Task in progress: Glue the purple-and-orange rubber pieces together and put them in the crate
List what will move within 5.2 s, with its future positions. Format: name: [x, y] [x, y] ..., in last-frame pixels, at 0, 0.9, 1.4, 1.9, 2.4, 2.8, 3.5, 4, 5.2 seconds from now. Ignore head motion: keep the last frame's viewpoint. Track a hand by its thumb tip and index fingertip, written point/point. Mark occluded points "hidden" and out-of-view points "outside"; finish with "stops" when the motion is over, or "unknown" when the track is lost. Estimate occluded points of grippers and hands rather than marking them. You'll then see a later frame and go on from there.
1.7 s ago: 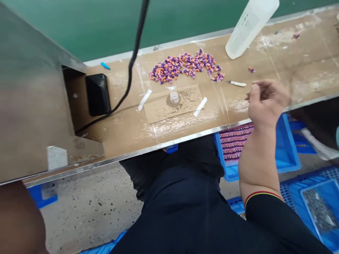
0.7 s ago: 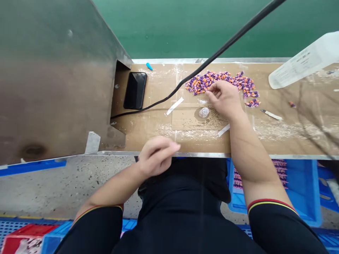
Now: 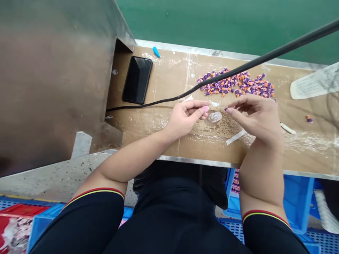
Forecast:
purple-and-orange rubber piece: [227, 109] [219, 115] [225, 107] [215, 112] [218, 111] [216, 112] [213, 108] stops
left hand: [211, 108]/[211, 105] [207, 107]/[209, 103] [203, 106]/[203, 100] [208, 107]/[206, 100] [214, 108]/[209, 103] [212, 105]/[207, 106] [211, 105]/[207, 105] [212, 108]/[207, 108] [211, 117]/[214, 109]
right hand: [225, 110]/[226, 109] [221, 116]/[220, 118] [225, 109]/[225, 108] [213, 112]/[219, 113] [215, 113]/[221, 112] [213, 113]/[217, 115] [212, 111]/[212, 109] [209, 111]/[208, 113] [210, 112]/[210, 113]

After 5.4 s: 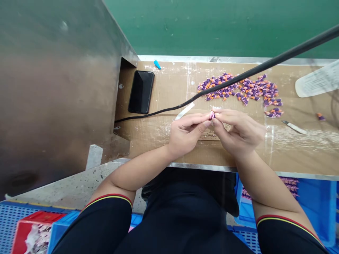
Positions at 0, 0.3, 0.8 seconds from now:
purple-and-orange rubber piece: [213, 116] [212, 115] [243, 132]
small pink rubber piece: [211, 115] [210, 114] [240, 130]
right hand: [212, 118]/[212, 121] [211, 118]/[210, 121] [245, 133]/[239, 132]

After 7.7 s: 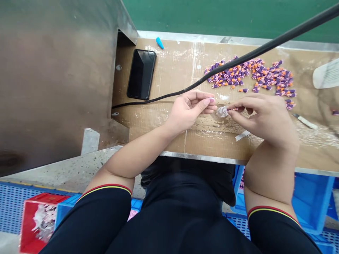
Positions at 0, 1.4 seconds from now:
purple-and-orange rubber piece: [228, 110] [216, 101]
right hand: [231, 110]/[227, 113] [216, 103]/[208, 102]

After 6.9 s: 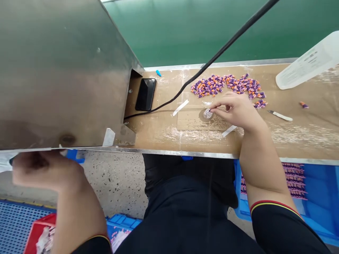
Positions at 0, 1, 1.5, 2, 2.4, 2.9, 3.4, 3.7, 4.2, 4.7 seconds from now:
purple-and-orange rubber piece: [210, 110] [208, 109] [204, 100] [203, 102] [201, 103] [199, 103] [198, 104] [200, 103] [203, 102] [225, 140]
small pink rubber piece: hidden [197, 104] [195, 102] [194, 103] [194, 101] [196, 102] [197, 104] [198, 103] [201, 101] [222, 140]
right hand: [210, 110]/[208, 112] [210, 110]/[208, 111] [203, 100]/[204, 100] [202, 102]/[202, 102] [199, 106]/[199, 103] [198, 106]/[196, 106] [198, 107]/[195, 107] [199, 106]/[196, 105] [201, 104]/[201, 101] [226, 138]/[220, 142]

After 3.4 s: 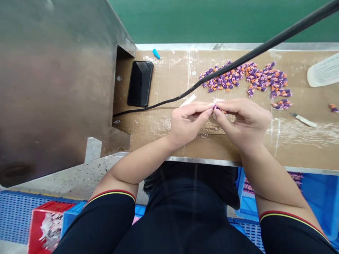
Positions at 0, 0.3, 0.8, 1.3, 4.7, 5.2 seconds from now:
purple-and-orange rubber piece: [216, 107] [219, 106] [222, 103] [237, 146] hidden hidden
small pink rubber piece: [214, 107] [216, 105] [219, 101] [234, 145] hidden hidden
left hand: [216, 112]/[218, 108] [218, 115]/[221, 107] [218, 115]/[221, 102] [216, 115]/[219, 105] unknown
right hand: [213, 110]/[210, 109] [215, 108]/[212, 107] [218, 106]/[217, 101] [239, 144]/[231, 147] [243, 91]/[246, 90] [242, 96]/[244, 97]

